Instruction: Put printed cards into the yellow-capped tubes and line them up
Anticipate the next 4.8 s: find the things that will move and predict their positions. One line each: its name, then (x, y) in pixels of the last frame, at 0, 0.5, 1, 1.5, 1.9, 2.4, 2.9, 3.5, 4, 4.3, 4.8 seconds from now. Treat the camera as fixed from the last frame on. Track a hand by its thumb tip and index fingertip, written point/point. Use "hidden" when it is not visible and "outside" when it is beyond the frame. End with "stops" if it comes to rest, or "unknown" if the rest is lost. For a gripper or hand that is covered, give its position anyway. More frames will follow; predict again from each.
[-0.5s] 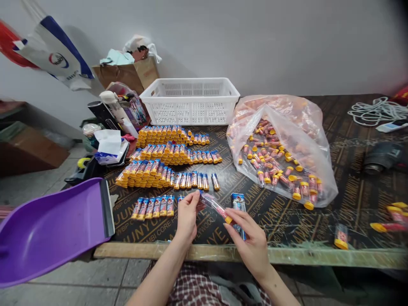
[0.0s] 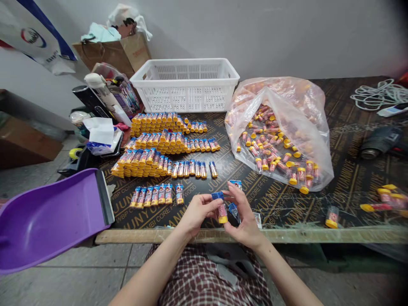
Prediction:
yellow-capped tube: (221, 210) (221, 214) (218, 212) (188, 190) (192, 190) stops
yellow-capped tube: hidden hidden hidden hidden hidden hidden (244, 199) (235, 203) (225, 208) (230, 216) (230, 217)
blue printed card: (218, 200) (219, 206) (216, 204) (186, 186) (191, 186) stops
blue printed card: hidden hidden hidden hidden (236, 206) (235, 206) (220, 194) (214, 193) (221, 196) (228, 206) (229, 207)
left hand: (225, 201)/(226, 204) (227, 207)/(228, 209) (226, 205)/(225, 209) (187, 186)/(179, 181) (238, 210)/(232, 207) (234, 209)/(233, 210) (219, 188)/(215, 190) (210, 184)/(207, 191) (229, 199)/(223, 192) (236, 208)/(234, 209) (237, 210)/(232, 214)
right hand: (227, 218)/(230, 189) (226, 227)/(224, 193) (223, 225)/(224, 192) (273, 177)/(274, 168) (283, 178)/(282, 168) unknown

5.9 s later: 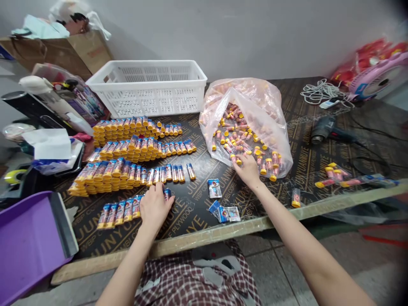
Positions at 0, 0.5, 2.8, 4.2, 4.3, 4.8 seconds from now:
yellow-capped tube: hidden (236, 166) hidden (207, 215) stops
blue printed card: hidden (215, 206) (182, 190) (204, 206) stops
left hand: (170, 194)/(163, 189) (218, 207)/(211, 207) (178, 183)/(177, 190) (210, 208)/(209, 211) stops

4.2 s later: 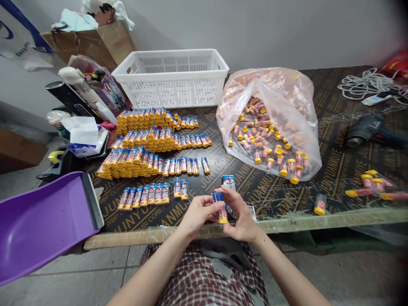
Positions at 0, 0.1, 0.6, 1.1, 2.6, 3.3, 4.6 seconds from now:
yellow-capped tube: (221, 210) (221, 210) (219, 208) (187, 189) stops
yellow-capped tube: hidden hidden hidden hidden (255, 157) (256, 186) (220, 200)
blue printed card: (218, 201) (219, 200) (217, 199) (186, 185) stops
blue printed card: hidden hidden hidden hidden (237, 207) (230, 199) (206, 189)
left hand: (226, 203)/(224, 206) (226, 204)/(224, 207) (225, 204)/(223, 207) (176, 183)/(167, 177) (246, 213)/(235, 203) (228, 201)/(225, 207) (203, 178)/(203, 185)
right hand: (227, 222)/(223, 189) (226, 222)/(224, 189) (224, 221)/(223, 188) (193, 192)/(194, 176) (253, 161)/(255, 153) (251, 185)/(254, 184) (232, 213)/(226, 202)

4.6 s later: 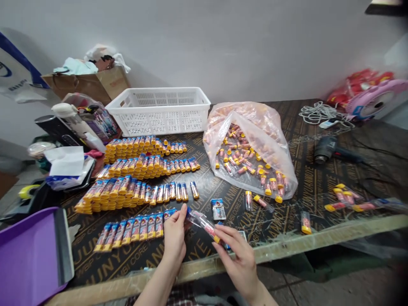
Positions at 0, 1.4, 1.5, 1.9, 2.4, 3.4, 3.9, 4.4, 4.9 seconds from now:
yellow-capped tube: (208, 229) (212, 241) (211, 239) (180, 215) hidden hidden hidden hidden hidden
yellow-capped tube: (249, 201) (249, 201) (249, 201) (249, 199) (248, 203) (225, 221) (214, 228) (215, 242) (215, 243)
blue printed card: (194, 217) (209, 230) (209, 228) (180, 212) hidden hidden hidden hidden hidden
blue printed card: hidden hidden hidden hidden (221, 226) (202, 212) (198, 216) (211, 227) (213, 231)
left hand: (190, 205)/(191, 213) (218, 234)/(215, 233) (216, 231)/(213, 231) (185, 212)/(178, 204) (221, 231)/(216, 230) (199, 207)/(197, 211) (194, 205)/(196, 213) (218, 230)/(218, 231) (221, 235)/(219, 235)
right hand: (220, 242)/(213, 230) (218, 254)/(211, 218) (215, 253)/(211, 216) (242, 199)/(245, 190) (245, 200)/(246, 185) (233, 235)/(230, 223) (225, 241)/(218, 229) (222, 251)/(217, 216) (223, 257)/(216, 220)

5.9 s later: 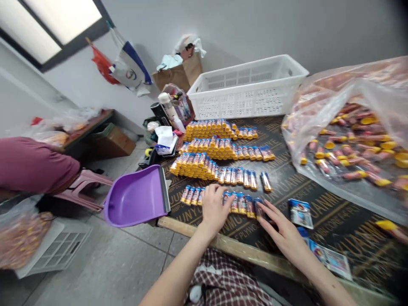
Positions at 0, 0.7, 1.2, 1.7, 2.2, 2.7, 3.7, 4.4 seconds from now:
yellow-capped tube: (242, 204) (217, 200) stops
yellow-capped tube: (251, 207) (223, 202) stops
yellow-capped tube: (259, 208) (231, 204) stops
yellow-capped tube: (392, 230) (392, 230) (395, 234) (399, 239) (358, 239) (355, 240) (304, 235) (299, 251)
blue printed card: (242, 199) (217, 195) stops
blue printed card: (250, 201) (223, 197) stops
blue printed card: (259, 203) (230, 198) stops
blue printed card: hidden hidden (301, 234) (305, 234) (306, 234) (313, 239) (282, 211) (300, 237)
row of labelled yellow-capped tubes: (203, 197) (192, 195) (189, 195) stops
left hand: (233, 196)/(227, 189) (184, 199)/(182, 188) (283, 228)/(284, 227) (296, 235)/(293, 239) (301, 240)/(305, 235) (304, 239)/(306, 246) (276, 198)/(269, 205) (316, 251)/(304, 241)
right hand: (259, 219)/(255, 204) (235, 212)/(228, 199) (353, 213)/(357, 201) (392, 235)/(394, 217) (362, 239)/(355, 232) (359, 242)/(352, 233) (321, 256)/(315, 238) (309, 270)/(304, 225)

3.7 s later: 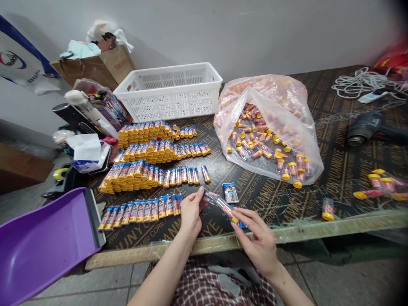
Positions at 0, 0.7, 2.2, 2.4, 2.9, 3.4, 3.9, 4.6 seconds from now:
yellow-capped tube: (228, 212) (225, 227) hidden hidden hidden hidden hidden hidden
yellow-capped tube: hidden hidden hidden (278, 168) (260, 181) (247, 201) (232, 206) (229, 218)
blue printed card: (211, 198) (222, 216) hidden hidden hidden hidden hidden hidden
blue printed card: hidden hidden (233, 211) (234, 209) (234, 210) (216, 195) (211, 196) (225, 207)
left hand: (206, 188)/(205, 195) (232, 222)/(229, 217) (227, 210)/(225, 210) (233, 215)/(230, 213) (229, 210)/(229, 215) (214, 190)/(212, 194) (205, 186)/(205, 194) (233, 210)/(232, 210)
right hand: (238, 224)/(232, 212) (233, 238)/(223, 205) (279, 164)/(286, 157) (275, 168)/(278, 162) (260, 183)/(256, 174) (247, 206)/(247, 196) (240, 221)/(237, 208) (236, 227)/(234, 196)

